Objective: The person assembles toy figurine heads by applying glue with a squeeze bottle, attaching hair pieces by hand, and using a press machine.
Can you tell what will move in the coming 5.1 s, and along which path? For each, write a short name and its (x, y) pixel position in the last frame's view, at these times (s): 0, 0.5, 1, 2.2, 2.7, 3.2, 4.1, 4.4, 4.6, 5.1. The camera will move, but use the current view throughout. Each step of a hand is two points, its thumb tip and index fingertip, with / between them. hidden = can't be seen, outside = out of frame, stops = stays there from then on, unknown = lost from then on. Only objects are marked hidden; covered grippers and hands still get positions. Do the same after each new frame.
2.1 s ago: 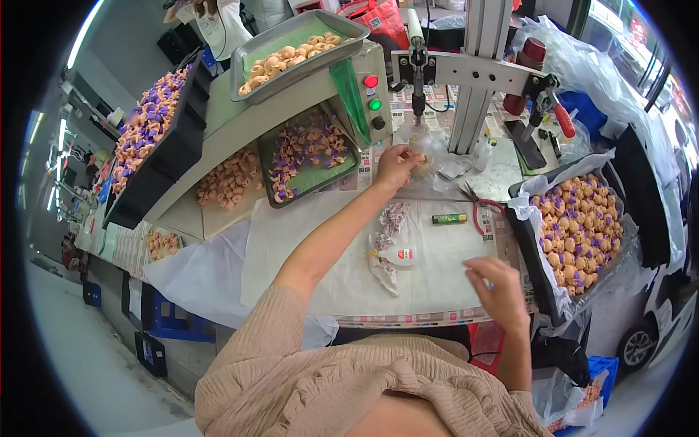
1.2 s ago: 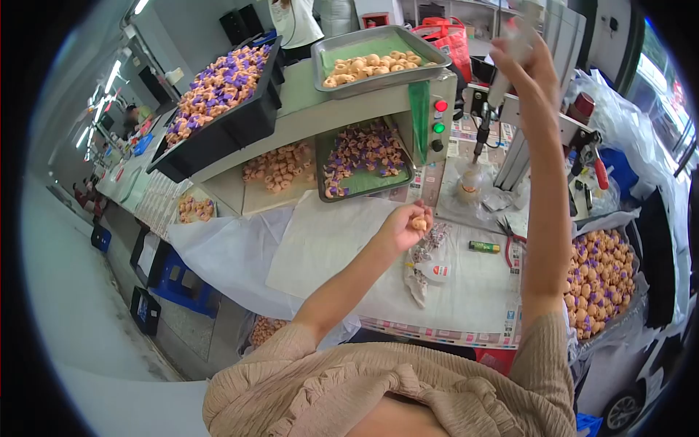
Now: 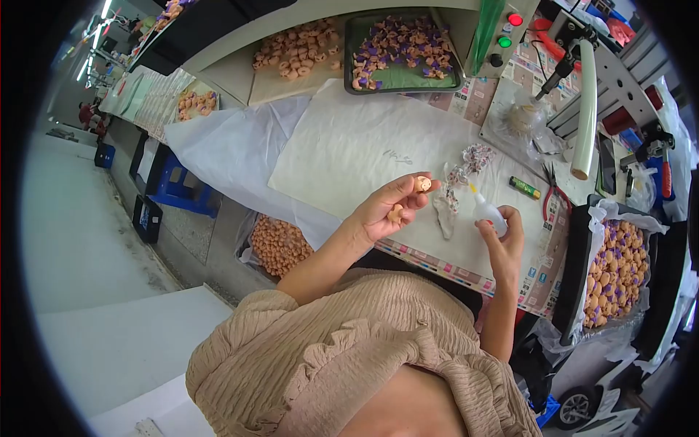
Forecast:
glue squeeze bottle: (489, 216) (497, 225) hidden (490, 231) (493, 230) (489, 204) (453, 190) stops
peach figurine head: (422, 184) (442, 201) (445, 203) (444, 201) (442, 200) (430, 192) (351, 187) (331, 195) (348, 190) (364, 186)
peach figurine head: (395, 214) (410, 227) (412, 229) (410, 227) (410, 226) (399, 220) (339, 225) (322, 228) (336, 224) (348, 220)
left hand: (409, 180)/(428, 175) (429, 189)/(447, 194) (431, 189)/(452, 197) (431, 196)/(446, 190) (430, 196)/(445, 190) (416, 188)/(432, 183) (333, 185)/(353, 178) (313, 191)/(336, 184) (328, 186)/(351, 180) (347, 181)/(368, 176)

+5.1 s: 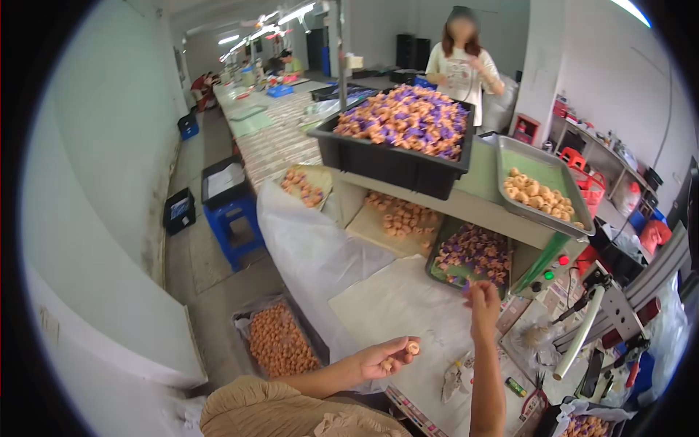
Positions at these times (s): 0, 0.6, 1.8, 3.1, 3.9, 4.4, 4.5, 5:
peach figurine head: (413, 347) (446, 348) (477, 340) (465, 375) (459, 377) stops
peach figurine head: (388, 364) (414, 364) hidden hidden hidden hidden hidden hidden
purple and peach figurine piece: (470, 290) (480, 347) (492, 346) (477, 381) (472, 384) stops
left hand: (404, 339)/(418, 342) (437, 340)/(451, 341) (476, 336)/(478, 336) (464, 370)/(467, 369) stops
right hand: (476, 286)/(474, 287) (482, 347)/(484, 337) (488, 351)/(495, 339) (465, 387)/(481, 375) (461, 388)/(476, 377) stops

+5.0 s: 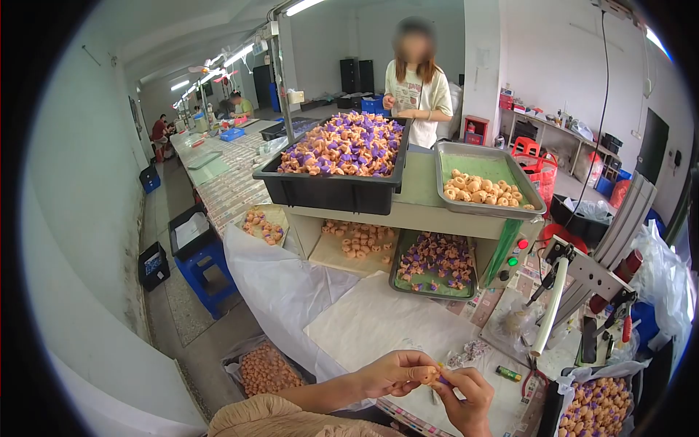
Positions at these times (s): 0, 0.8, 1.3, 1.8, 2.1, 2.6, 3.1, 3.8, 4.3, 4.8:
white press lever handle: (552, 307) (552, 307) (552, 307) (552, 307) (552, 307) (552, 307) (557, 303) (590, 195) (574, 219) (574, 219)
peach figurine head: (430, 375) (429, 376) (432, 378) (432, 378) (433, 378) (420, 361) (408, 357) (406, 363) (408, 356) (413, 361)
purple and peach figurine piece: (442, 378) (444, 378) (445, 381) (446, 381) (446, 380) (431, 357) (417, 351) (415, 357) (417, 350) (421, 355)
left hand: (429, 369)/(438, 370) (430, 368)/(438, 371) (431, 372)/(437, 376) (432, 370)/(438, 372) (431, 369)/(438, 372) (419, 351)/(425, 363) (404, 347)/(410, 358) (401, 354)/(412, 363) (404, 348)/(413, 358) (408, 353)/(419, 362)
right hand: (433, 384)/(443, 370) (434, 384)/(444, 371) (438, 387)/(447, 374) (438, 386)/(447, 373) (438, 385)/(448, 372) (487, 360)/(493, 346) (524, 338)/(533, 319) (578, 226)/(586, 204) (527, 324)/(531, 316) (507, 326)/(517, 316)

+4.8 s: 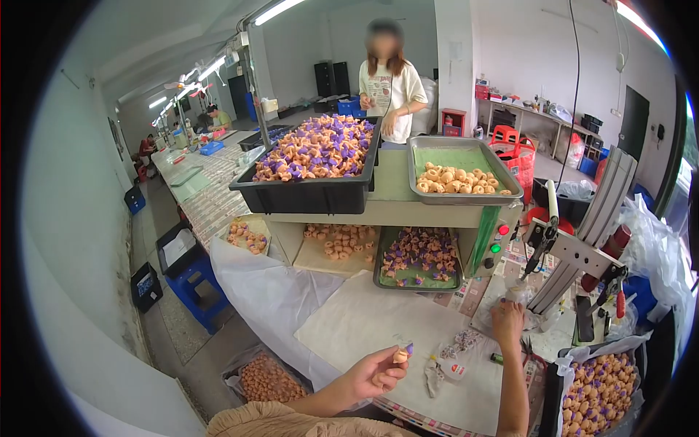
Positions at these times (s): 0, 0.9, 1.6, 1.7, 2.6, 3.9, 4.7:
peach figurine with purple piece: (506, 303) (517, 335) (571, 369) (579, 368) (608, 398) hidden hidden
right hand: (496, 313)/(506, 302) (513, 338)/(517, 331) (568, 367)/(584, 353) (575, 365)/(594, 349) (604, 394)/(613, 386) (595, 375)/(602, 365) outside

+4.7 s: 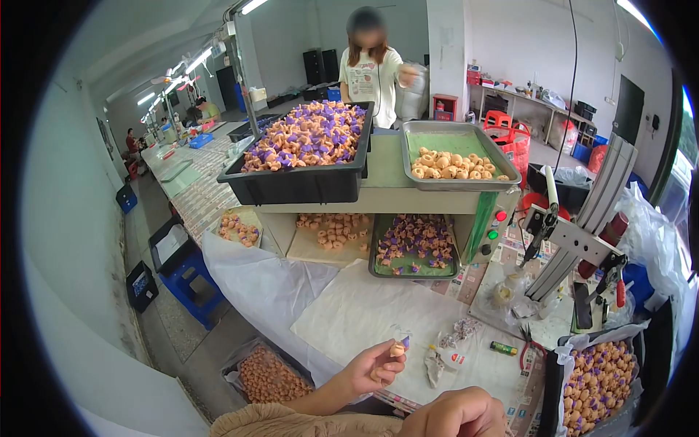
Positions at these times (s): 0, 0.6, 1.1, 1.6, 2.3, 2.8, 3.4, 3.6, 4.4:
right hand: outside outside/(493, 434) unknown

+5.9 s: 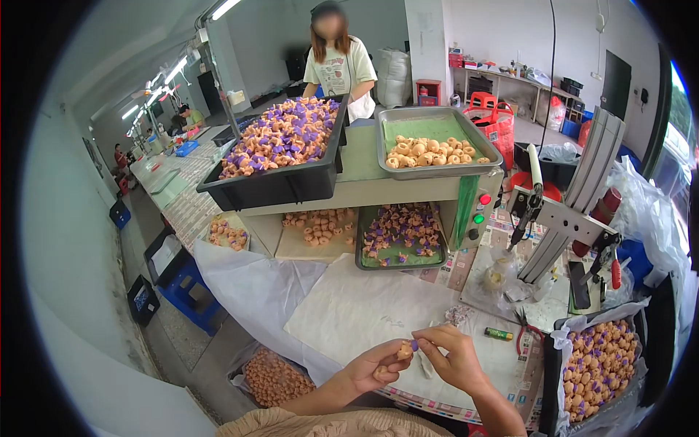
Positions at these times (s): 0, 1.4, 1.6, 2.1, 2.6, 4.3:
peach figurine head: (405, 351) (419, 360) stops
peach figurine head: (380, 373) (391, 379) stops
purple and peach figurine piece: (414, 345) (429, 355) stops
left hand: (397, 343)/(408, 350) (415, 354)/(428, 356) (416, 354)/(428, 356) (418, 350)/(429, 357) (417, 351)/(427, 358) (412, 352)/(417, 361)
right hand: (422, 344)/(419, 336) (436, 352)/(433, 346) stops

